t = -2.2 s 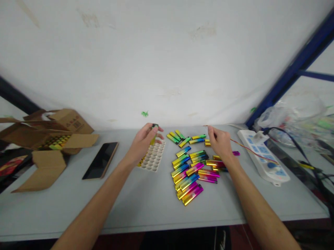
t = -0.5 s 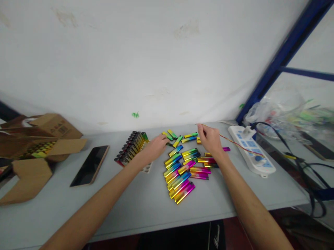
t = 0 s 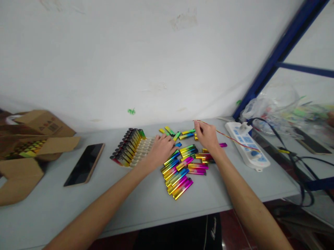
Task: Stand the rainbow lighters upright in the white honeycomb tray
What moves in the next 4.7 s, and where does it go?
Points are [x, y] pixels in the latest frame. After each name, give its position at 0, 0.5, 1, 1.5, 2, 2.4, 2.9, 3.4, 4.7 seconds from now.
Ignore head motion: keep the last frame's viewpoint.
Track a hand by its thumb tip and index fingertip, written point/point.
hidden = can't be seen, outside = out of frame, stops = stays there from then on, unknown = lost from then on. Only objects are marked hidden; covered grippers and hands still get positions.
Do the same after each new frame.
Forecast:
blue-gold lighter: [175, 147] [166, 140] [149, 151] [147, 148] [137, 134] [137, 137] [138, 137] hidden hidden
blue-gold lighter: [173, 159] [173, 159] [173, 159] [173, 159] [173, 159] [173, 159] [173, 159] [173, 159] [158, 150]
left hand: [177, 148]/[173, 146] [172, 140]/[170, 138] [152, 140]/[151, 156] [150, 136]/[154, 149] [144, 134]/[143, 132] [141, 136]/[143, 137] [144, 136]/[144, 137] [156, 144]/[156, 140] [160, 140]/[158, 156]

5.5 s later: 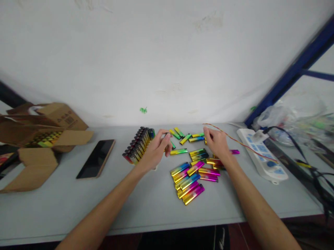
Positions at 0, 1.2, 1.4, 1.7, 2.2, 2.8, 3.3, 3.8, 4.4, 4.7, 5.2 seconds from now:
blue-gold lighter: [164, 141] [150, 135] hidden hidden hidden hidden hidden hidden hidden hidden hidden
blue-gold lighter: [180, 169] [180, 169] [180, 169] [179, 165] [161, 140] [165, 143] [166, 153] [167, 149] [144, 142] stops
left hand: [171, 135]/[172, 139] [153, 138]/[156, 136] [172, 153]/[172, 151] [186, 165]/[181, 164] [165, 144]/[165, 139] [170, 142]/[168, 143] [169, 146]/[167, 159] [170, 141]/[171, 149] [149, 140]/[150, 138] [150, 143]/[152, 141] [150, 138]/[154, 137]

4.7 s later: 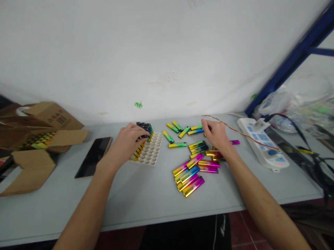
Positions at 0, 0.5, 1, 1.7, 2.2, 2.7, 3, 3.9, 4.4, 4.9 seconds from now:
blue-gold lighter: [190, 174] [190, 174] [191, 172] [171, 141] [161, 146] [161, 147] [148, 134] [139, 144] hidden hidden
left hand: [147, 138]/[149, 137] [146, 134]/[150, 132] [195, 176]/[190, 171] [178, 143]/[174, 143] [164, 136]/[164, 152] [163, 137]/[163, 151] [154, 128]/[155, 131] [146, 139]/[149, 138] [166, 145]/[165, 145] [185, 169]/[181, 164]

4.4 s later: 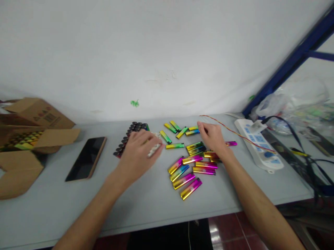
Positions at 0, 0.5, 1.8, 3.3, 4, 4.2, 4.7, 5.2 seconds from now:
blue-gold lighter: [180, 173] [180, 171] [155, 149] [138, 145] hidden hidden hidden hidden
left hand: [164, 147]/[162, 147] [183, 171]/[178, 166] [158, 139]/[158, 154] [143, 145]/[145, 141] [162, 142]/[163, 141] [177, 153]/[176, 152] [191, 152]/[191, 152] [202, 148]/[198, 147]
right hand: [198, 124]/[204, 135] [196, 124]/[204, 135] [195, 126]/[203, 136] [197, 124]/[204, 135] [207, 118]/[209, 130] [211, 116]/[212, 127] [233, 109]/[226, 120] [220, 112]/[216, 122]

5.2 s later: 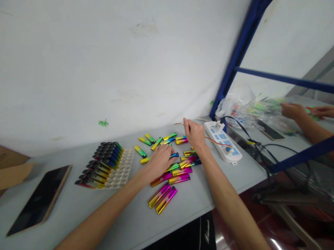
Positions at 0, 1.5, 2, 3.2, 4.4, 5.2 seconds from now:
blue-gold lighter: [171, 157] [102, 159] [98, 175] hidden hidden hidden
blue-gold lighter: [168, 141] [168, 141] [168, 141] [167, 140] [128, 167] [110, 161]
left hand: [176, 156]/[173, 155] [113, 152]/[116, 154] [110, 170]/[112, 168] [171, 141]/[170, 140] [130, 158]/[130, 172] [118, 157]/[122, 157]
right hand: [184, 120]/[184, 129] [172, 129]/[179, 138] [174, 128]/[181, 137] [189, 120]/[189, 129] [166, 135]/[174, 139] [167, 134]/[178, 143]

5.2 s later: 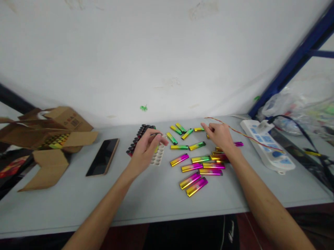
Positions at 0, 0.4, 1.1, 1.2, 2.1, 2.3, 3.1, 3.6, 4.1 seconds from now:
blue-gold lighter: [154, 138] [140, 151] [140, 151] [140, 151] [142, 147] hidden hidden hidden hidden
blue-gold lighter: [216, 131] [216, 131] [216, 131] [216, 131] [216, 131] [216, 131] [215, 132] [183, 143] [161, 146]
left hand: [162, 136]/[162, 137] [148, 151]/[147, 147] [146, 152]/[147, 149] [145, 151]/[146, 147] [148, 151]/[151, 147] [166, 149]/[167, 142] [217, 135]/[217, 134] [185, 138]/[186, 146] [165, 139]/[164, 153]
right hand: [202, 124]/[211, 135] [205, 122]/[211, 135] [215, 117]/[216, 121] [216, 117]/[217, 121] [225, 113]/[223, 122] [234, 110]/[233, 125] [238, 109]/[232, 110] [227, 111]/[226, 128] [210, 120]/[208, 123]

